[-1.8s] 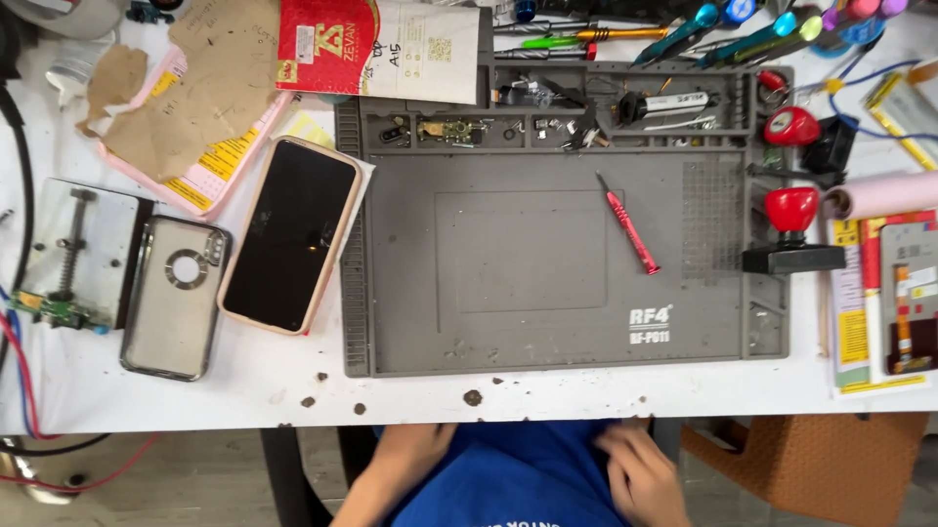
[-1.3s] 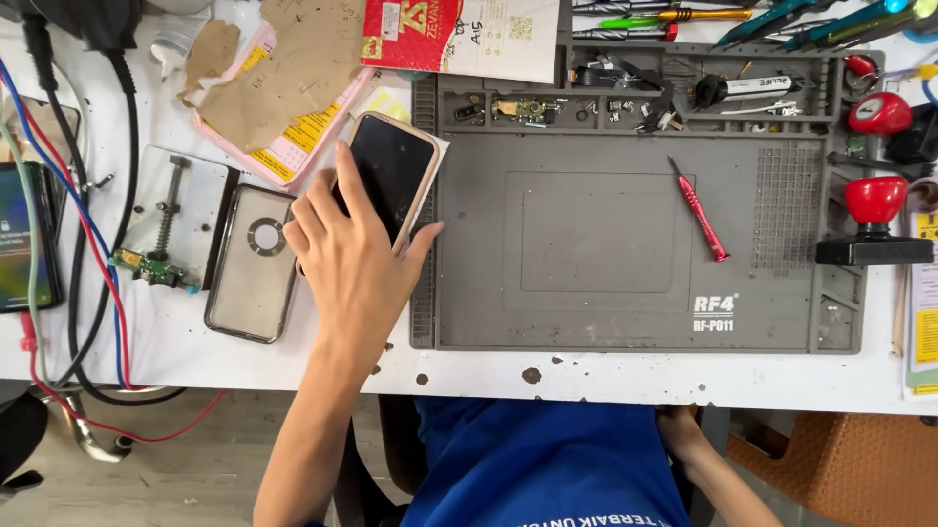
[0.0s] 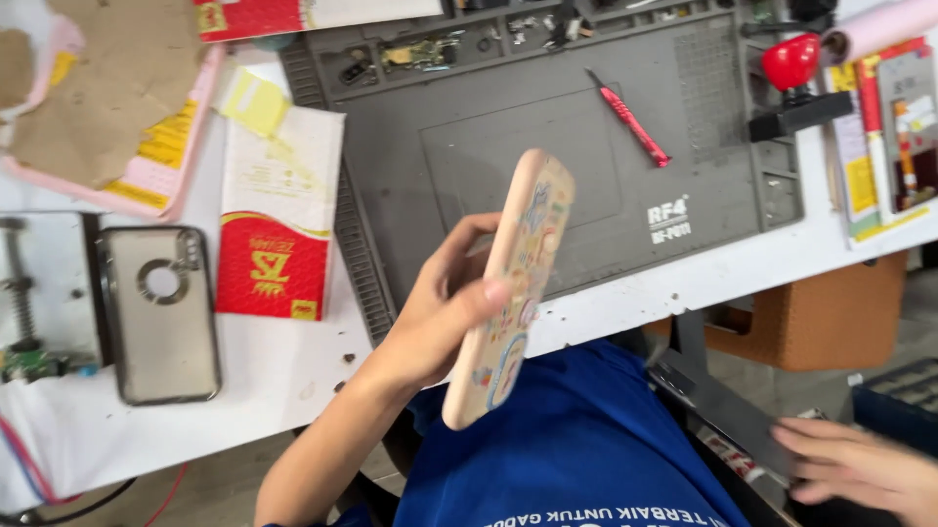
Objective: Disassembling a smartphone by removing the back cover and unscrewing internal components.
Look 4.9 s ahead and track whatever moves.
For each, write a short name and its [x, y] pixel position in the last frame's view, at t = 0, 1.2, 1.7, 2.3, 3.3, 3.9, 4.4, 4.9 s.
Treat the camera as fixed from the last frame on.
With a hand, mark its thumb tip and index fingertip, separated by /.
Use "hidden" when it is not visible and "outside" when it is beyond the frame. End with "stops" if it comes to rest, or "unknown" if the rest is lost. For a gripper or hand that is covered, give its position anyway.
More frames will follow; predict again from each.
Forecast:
blue smartphone: [506, 288] [571, 188] [541, 106] [569, 136] [640, 45] [646, 84] [624, 128] [607, 155]
beige phone case: [511, 288] [579, 192] [547, 105] [574, 131] [648, 40] [652, 80] [637, 125] [618, 148]
left hand: [508, 287]/[519, 231] [620, 216]/[489, 115] [457, 13]/[492, 54] [482, 47]/[525, 47] [536, 120]/[555, 132] [587, 45]/[605, 31] outside/[594, 43] outside/[606, 62]
right hand: [781, 442]/[772, 423] outside [567, 149]/[562, 78] [619, 105]/[532, 114] [667, 59]/[647, 18] [677, 84]/[653, 56] [650, 116]/[624, 81] [610, 117]/[602, 49]

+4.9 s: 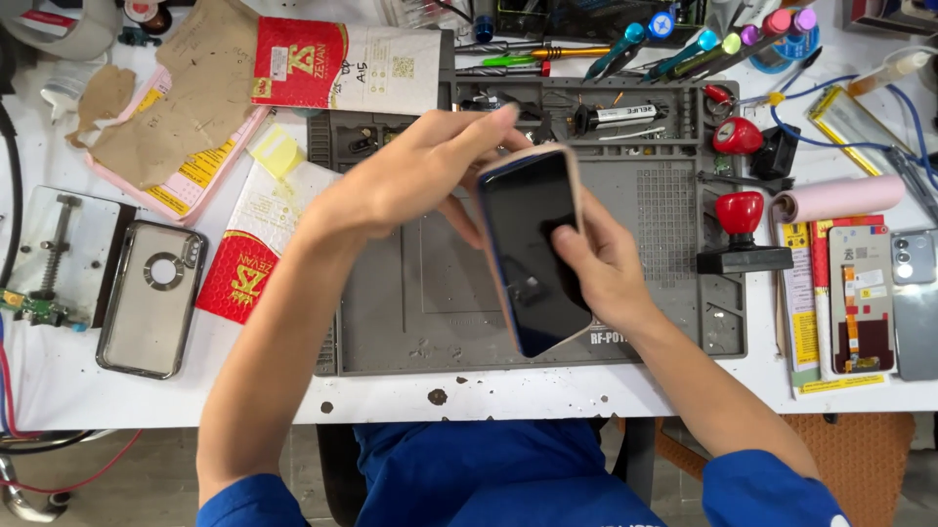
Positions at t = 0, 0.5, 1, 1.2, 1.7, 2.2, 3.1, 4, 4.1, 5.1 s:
blue smartphone: [538, 252] [527, 247] [569, 224] [580, 219] [571, 229] [563, 229] [556, 247] [555, 246] [553, 246] [560, 239]
beige phone case: [533, 249] [489, 239] [458, 239] [403, 240] [264, 273] [98, 147] [151, 102] stops
phone back cover: hidden hidden [569, 224] [580, 219] [571, 229] [563, 229] [556, 247] [555, 246] [553, 246] [560, 239]
red and white Zevan packet marked A15: hidden hidden hidden hidden hidden hidden [348, 35] [364, 53] [395, 52] [401, 95]
left hand: [523, 109]/[542, 179] [532, 150]/[547, 178] [473, 140]/[461, 184] [421, 141]/[428, 177] [146, 198]/[176, 193] [68, 143]/[80, 132] [348, 63]/[294, 17] [384, 66]/[347, 62] [381, 82]/[368, 47] [385, 137]/[374, 87]
right hand: [560, 221]/[563, 165] [488, 292]/[554, 176] [607, 202]/[551, 189] [618, 183]/[552, 175] [551, 240]/[541, 211] [538, 242]/[532, 207] [531, 261]/[526, 224] [529, 260]/[526, 224] [527, 260]/[524, 224] [542, 244]/[535, 213]

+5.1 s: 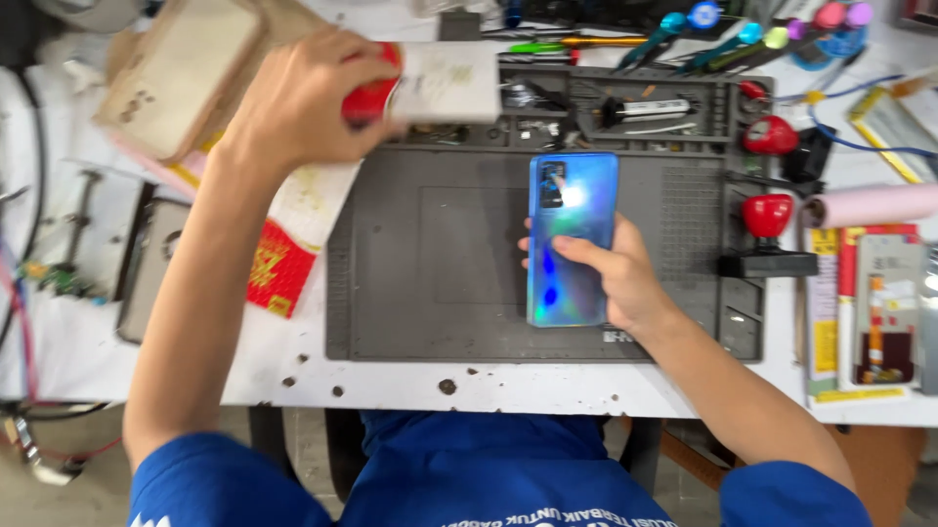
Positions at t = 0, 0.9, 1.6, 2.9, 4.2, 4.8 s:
blue smartphone: [572, 239] [556, 227] [460, 197] [496, 242] [486, 218] [472, 206]
phone back cover: [572, 239] [553, 227] [460, 197] [496, 242] [486, 218] [472, 206]
red and white Zevan packet marked A15: [418, 83] [397, 84] stops
left hand: [400, 125]/[391, 73] [562, 289]/[533, 162] [454, 149]/[463, 180] [495, 201]/[495, 225] [477, 180]/[486, 200] [473, 169]/[487, 167]
right hand: [553, 243]/[548, 210] [569, 273]/[576, 173] [588, 240]/[599, 207] [626, 9]/[604, 20] unknown

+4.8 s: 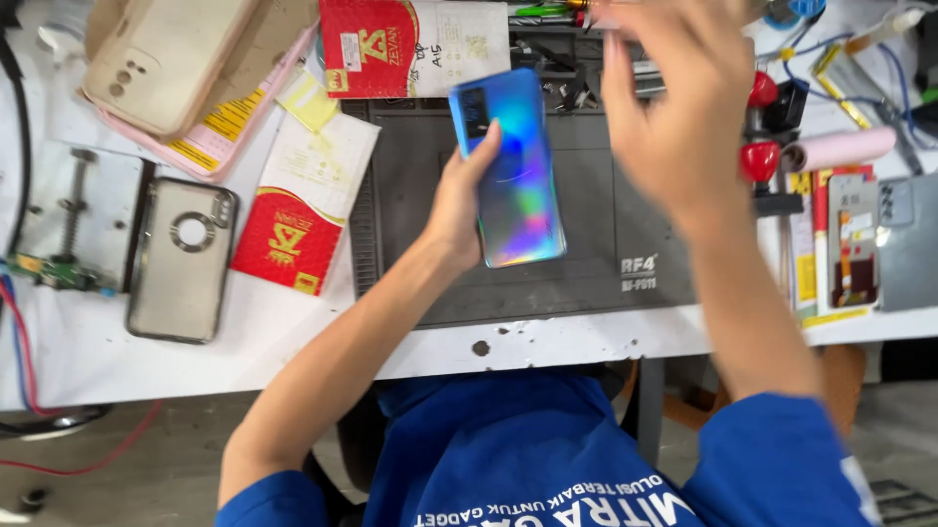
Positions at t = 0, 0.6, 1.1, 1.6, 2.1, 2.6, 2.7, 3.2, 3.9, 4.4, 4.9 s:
blue smartphone: [507, 168] [524, 149] [517, 149] [506, 150] [507, 148] [506, 152] [505, 153] [508, 153] [507, 153] [505, 146] [499, 147]
phone back cover: [507, 168] [524, 149] [517, 149] [506, 150] [507, 148] [506, 152] [505, 153] [508, 153] [507, 153] [505, 146] [499, 147]
left hand: [513, 128]/[515, 129] [473, 102]/[558, 106] [464, 110]/[549, 110] [452, 117]/[538, 108] [455, 113]/[536, 98] [455, 122]/[540, 109] [457, 119]/[540, 108] [464, 119]/[548, 111] [463, 119]/[545, 114] [458, 119]/[535, 100] [456, 126]/[516, 95]

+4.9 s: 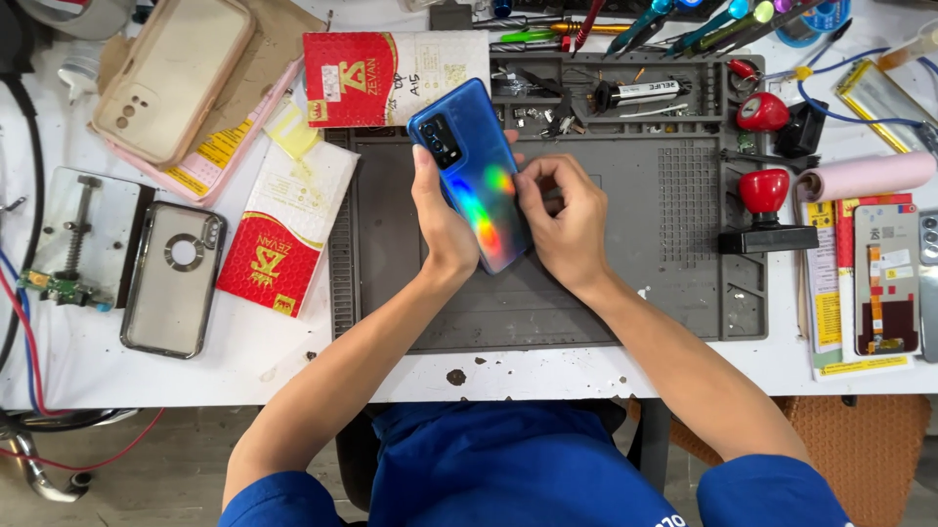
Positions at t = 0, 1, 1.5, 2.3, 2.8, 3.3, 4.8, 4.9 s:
blue smartphone: [472, 174] [464, 173] [482, 172] [487, 165] [489, 171] [497, 199] [507, 204] [505, 203]
phone back cover: [472, 174] [464, 173] [482, 172] [487, 165] [489, 171] [494, 199] [507, 204] [505, 203]
left hand: [421, 155]/[487, 123] [412, 158]/[467, 124] [504, 139]/[481, 129] [502, 140]/[485, 133] [495, 149]/[481, 138] [499, 180]/[496, 169] [490, 166]/[518, 152] [489, 162]/[514, 149]
right hand: [524, 171]/[524, 179] [520, 180]/[522, 185] [559, 167]/[546, 175] [551, 161]/[550, 169] [527, 192]/[545, 153] [540, 200]/[538, 222] outside unknown

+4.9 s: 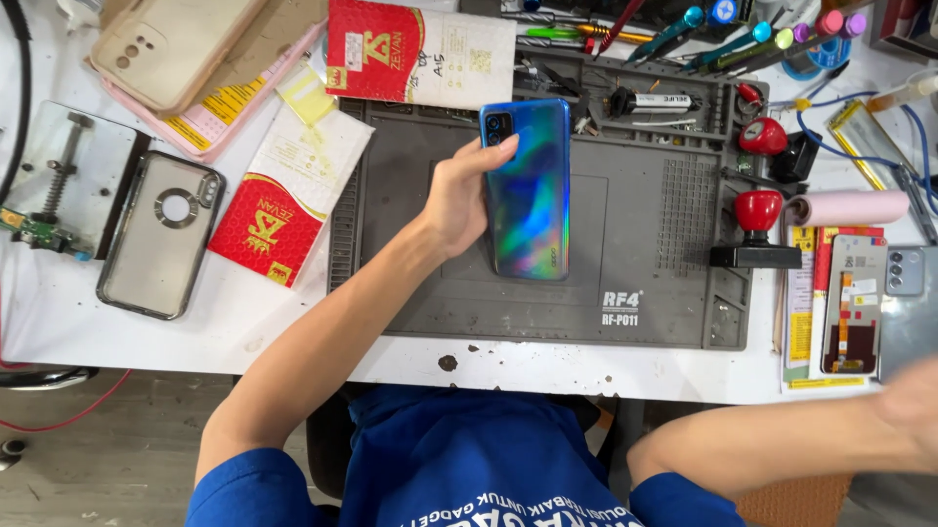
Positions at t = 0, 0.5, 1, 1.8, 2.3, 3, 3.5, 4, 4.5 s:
blue smartphone: [526, 189] [532, 189] [529, 188] [533, 212] [531, 211] [537, 225] [549, 199] [556, 191] [561, 192]
phone back cover: [526, 189] [532, 189] [529, 188] [533, 212] [531, 211] [537, 225] [490, 175] [494, 169] [481, 171]
left hand: [518, 146]/[540, 138] [531, 143]/[537, 141] [539, 144]/[534, 146] [560, 168]/[544, 131] [559, 169]/[541, 132] [588, 233]/[549, 140] [493, 123]/[531, 159] [494, 122]/[516, 154] [478, 149]/[480, 146]

